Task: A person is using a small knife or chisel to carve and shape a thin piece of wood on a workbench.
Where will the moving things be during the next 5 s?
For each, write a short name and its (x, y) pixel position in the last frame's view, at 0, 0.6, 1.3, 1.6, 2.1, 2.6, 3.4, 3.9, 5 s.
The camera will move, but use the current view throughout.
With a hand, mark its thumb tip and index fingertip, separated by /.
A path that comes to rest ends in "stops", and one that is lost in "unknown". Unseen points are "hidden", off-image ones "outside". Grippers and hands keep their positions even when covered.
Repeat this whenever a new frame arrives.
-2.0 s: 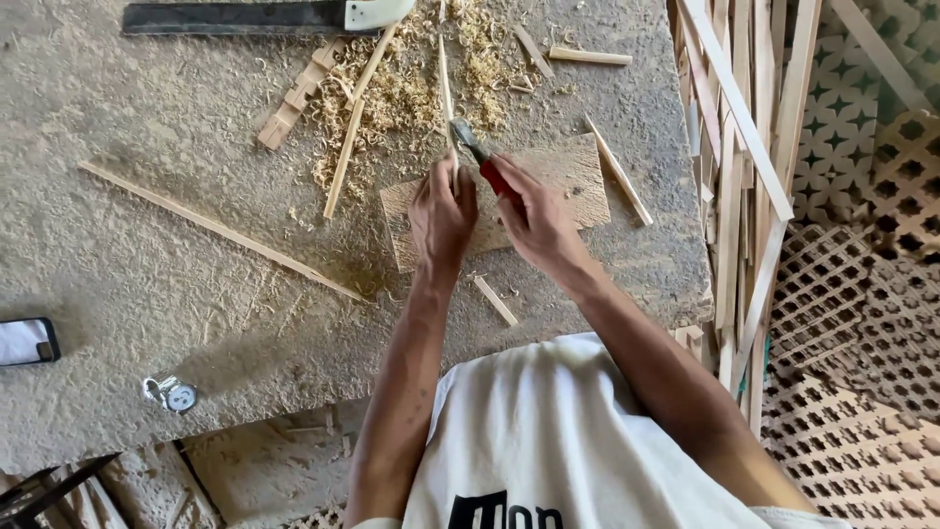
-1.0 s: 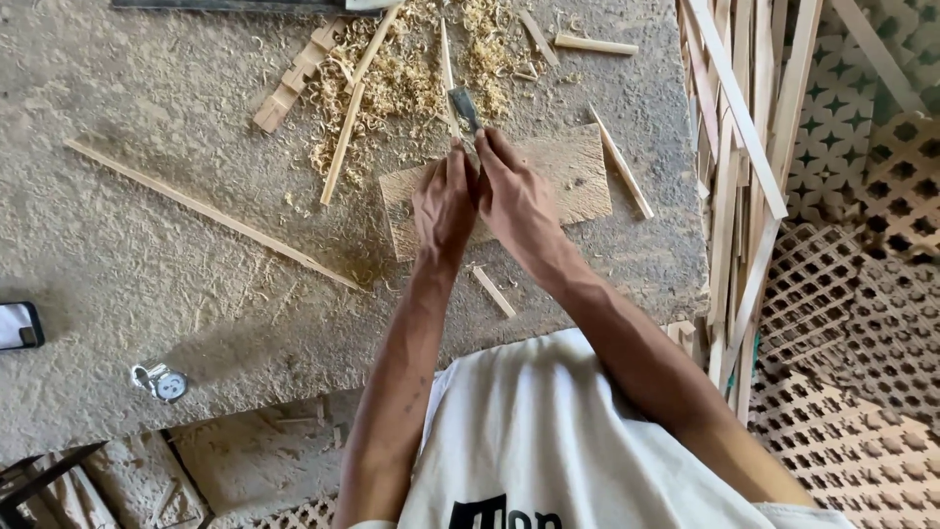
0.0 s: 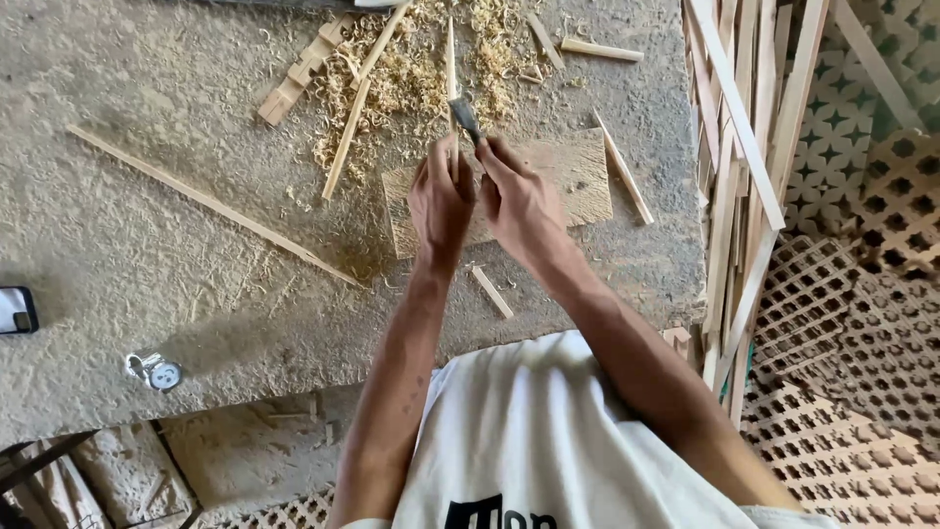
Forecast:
red-handled chisel: (477, 140) (479, 140) (479, 146) (476, 138) (473, 113) (476, 106) (472, 110) (478, 127) (474, 127)
right hand: (491, 182)/(474, 148) (492, 182)/(478, 148) (490, 194)/(476, 151) (486, 190)/(476, 141) (474, 160)/(470, 118) (488, 157)/(471, 107) (494, 170)/(475, 117) (487, 169)/(469, 136) (490, 185)/(471, 137)

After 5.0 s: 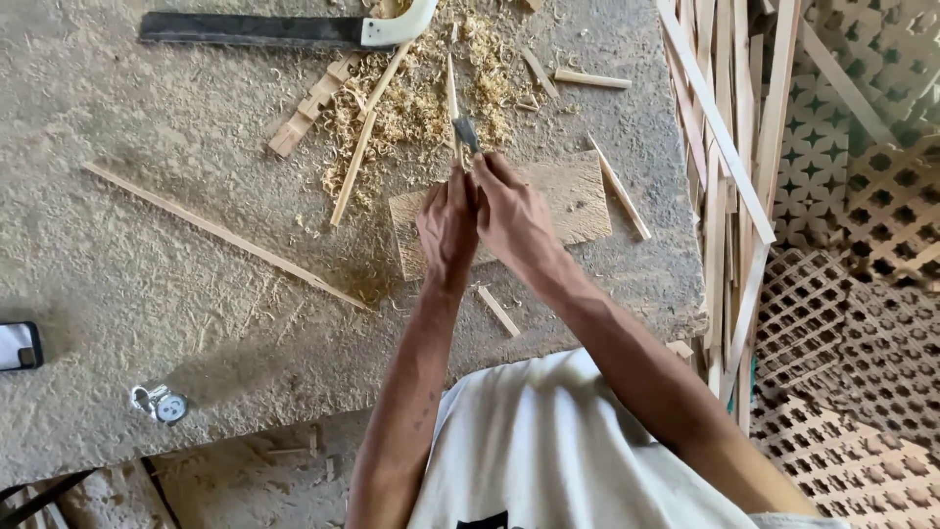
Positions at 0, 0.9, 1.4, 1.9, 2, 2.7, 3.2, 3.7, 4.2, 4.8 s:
red-handled chisel: (476, 153) (476, 146) (478, 123) (478, 133) (477, 140) (475, 141) (474, 140) (473, 122) (472, 137) (478, 142)
right hand: (493, 206)/(473, 162) (494, 200)/(475, 153) (488, 161)/(469, 126) (483, 173)/(472, 140) (491, 187)/(473, 146) (492, 191)/(472, 147) (494, 193)/(472, 148) (487, 158)/(465, 126) (490, 188)/(468, 144) (496, 180)/(472, 147)

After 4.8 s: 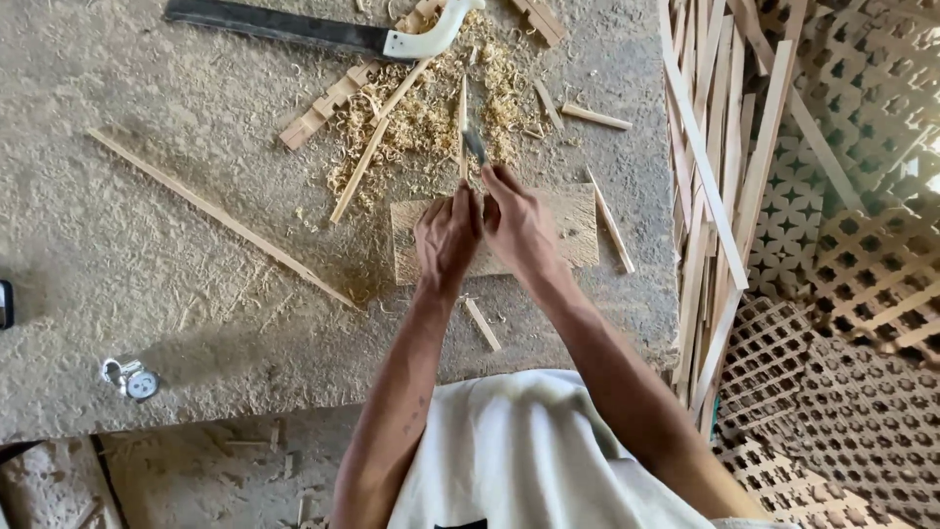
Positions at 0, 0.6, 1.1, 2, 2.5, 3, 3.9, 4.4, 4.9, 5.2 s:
red-handled chisel: (485, 166) (498, 202) (490, 192) (488, 194) (493, 179) (491, 194) (484, 189) (487, 157) (514, 219) (521, 233)
right hand: (498, 204)/(478, 170) (507, 236)/(502, 200) (499, 236)/(487, 200) (499, 232)/(493, 196) (502, 216)/(495, 182) (497, 236)/(490, 200) (493, 236)/(483, 198) (491, 189)/(480, 160) (520, 255)/(516, 219) (529, 269)/(526, 234)

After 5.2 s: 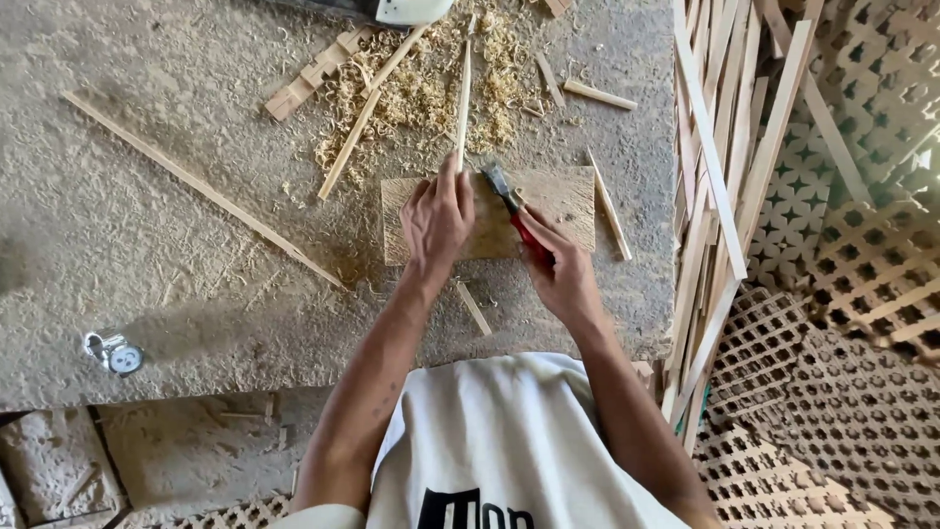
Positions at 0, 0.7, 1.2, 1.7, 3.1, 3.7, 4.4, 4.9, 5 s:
red-handled chisel: (515, 213) (497, 185) (486, 187) (480, 189) (482, 194) (478, 187) (473, 194) (479, 203) (488, 204)
left hand: (461, 175)/(454, 159) (457, 175)/(450, 152) (459, 175)/(450, 156) (460, 173)/(451, 157) (462, 179)/(459, 177) (459, 175)/(455, 171) (458, 177)/(454, 173) (461, 180)/(457, 177) (463, 179)/(461, 177)
right hand: (522, 251)/(521, 215) (499, 231)/(501, 180) (493, 231)/(492, 188) (489, 230)/(483, 188) (487, 236)/(480, 198) (486, 229)/(480, 189) (479, 241)/(471, 201) (479, 243)/(476, 202) (489, 243)/(487, 201)

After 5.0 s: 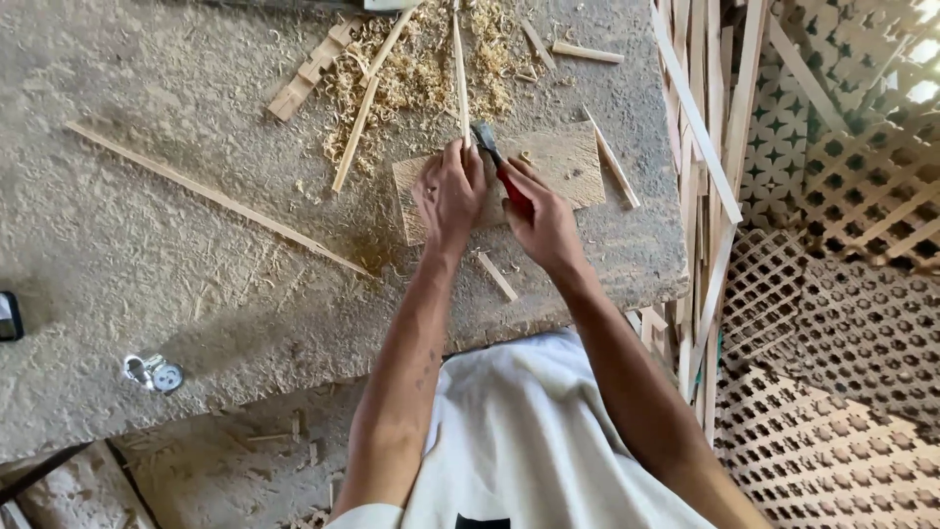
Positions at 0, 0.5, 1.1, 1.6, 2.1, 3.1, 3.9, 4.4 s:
red-handled chisel: (501, 166) (510, 168) (511, 163) (505, 166) (507, 167) (515, 164) (528, 166) (530, 173)
thin tapered wooden stick: (463, 87) (461, 88) (454, 89) (421, 67) (465, 119) (477, 128) (481, 131) (471, 130)
left hand: (471, 149)/(468, 148) (437, 121)/(439, 104) (452, 70)/(454, 71) (442, 83)/(429, 86) (493, 185)/(455, 117) (491, 180)/(482, 158) (473, 177)/(479, 140) (493, 174)/(474, 145)
right hand: (506, 205)/(500, 163) (515, 210)/(508, 167) (520, 207)/(510, 165) (519, 207)/(506, 170) (518, 210)/(507, 175) (523, 208)/(521, 158) (532, 201)/(532, 155) (535, 215)/(535, 170)

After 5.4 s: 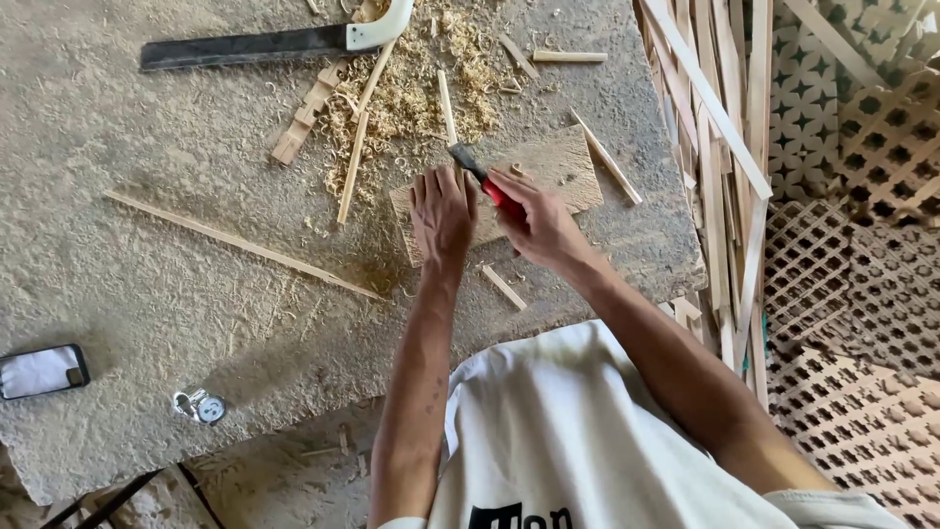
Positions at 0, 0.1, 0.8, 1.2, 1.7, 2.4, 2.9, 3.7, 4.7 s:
red-handled chisel: (486, 182) (485, 180) (476, 171) (474, 168) (487, 182) (480, 179) (475, 179) (475, 182) (471, 164)
right hand: (498, 215)/(493, 172) (499, 215)/(492, 175) (491, 204)/(473, 172) (488, 196)/(472, 164) (498, 211)/(482, 176) (493, 208)/(482, 176) (490, 211)/(478, 179) (490, 212)/(477, 178) (487, 189)/(472, 161)

